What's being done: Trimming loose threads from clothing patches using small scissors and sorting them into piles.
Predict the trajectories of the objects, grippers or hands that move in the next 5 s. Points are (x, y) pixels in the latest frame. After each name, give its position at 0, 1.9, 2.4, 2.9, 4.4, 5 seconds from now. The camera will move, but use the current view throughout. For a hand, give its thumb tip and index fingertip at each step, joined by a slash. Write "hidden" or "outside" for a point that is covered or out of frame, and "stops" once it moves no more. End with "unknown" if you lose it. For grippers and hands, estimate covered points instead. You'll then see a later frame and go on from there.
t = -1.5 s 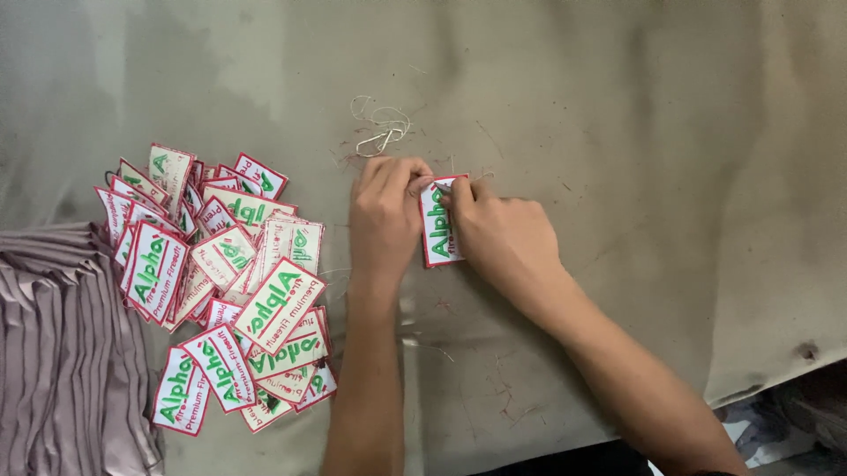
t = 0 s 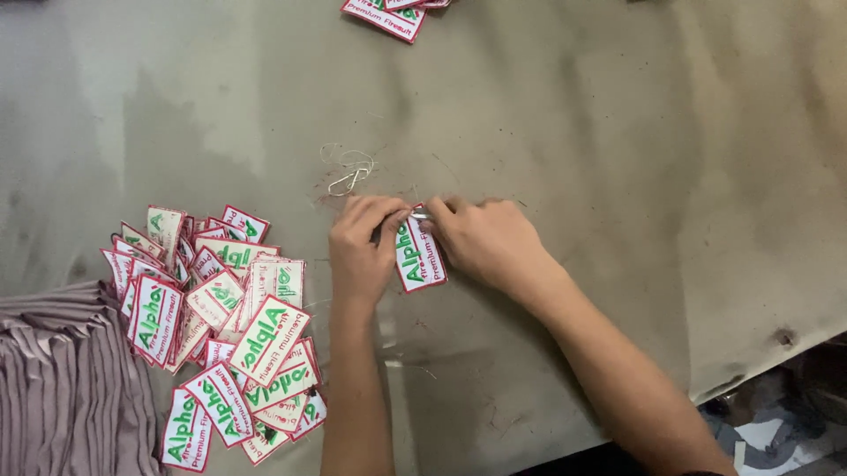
white Alpha patch with red border: (418, 253) (434, 302) (439, 301) (440, 291) outside (337, 418)
small metal thread snips: (425, 216) (483, 263) (491, 266) (516, 272) (423, 456) (453, 374)
right hand: (438, 227)/(442, 217) (461, 270)/(459, 272) (467, 270)/(465, 273) (487, 270)/(487, 284) outside/(429, 402) (469, 432)/(465, 352)

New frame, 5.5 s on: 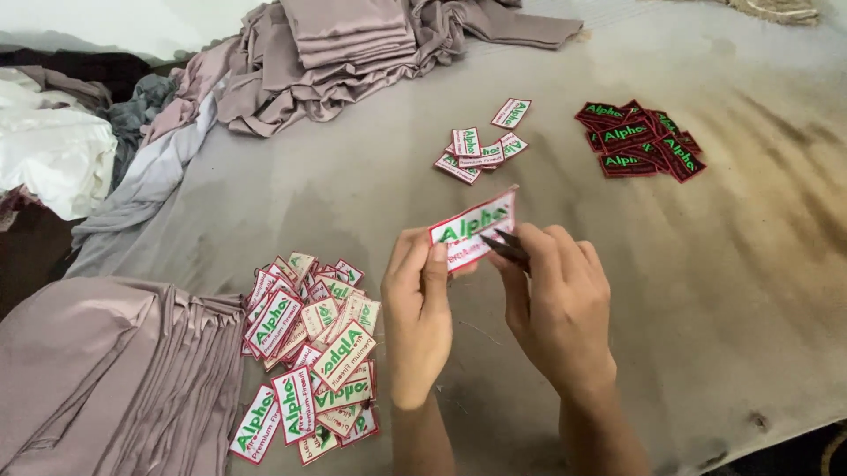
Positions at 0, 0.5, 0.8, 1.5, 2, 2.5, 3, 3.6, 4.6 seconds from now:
white Alpha patch with red border: (472, 231) (481, 234) (480, 229) (478, 246) (482, 234) (480, 239) (472, 253) (475, 259) (469, 247)
small metal thread snips: (510, 249) (487, 240) (490, 235) (483, 250) (494, 242) (484, 246) stops
left hand: (439, 246)/(466, 241) (441, 242)/(443, 230) (439, 243)/(446, 225) (455, 252)/(466, 241) (448, 245)/(461, 228) (440, 245)/(457, 229) (437, 245)/(456, 235) (440, 244)/(463, 241) (431, 243)/(445, 236)
right hand: (501, 250)/(515, 241) (486, 243)/(490, 235) (478, 254)/(494, 231) (481, 254)/(494, 254) (495, 245)/(504, 243) (487, 247)/(500, 248) (489, 248)/(497, 237) (494, 252)/(498, 232) (486, 256)/(492, 242)

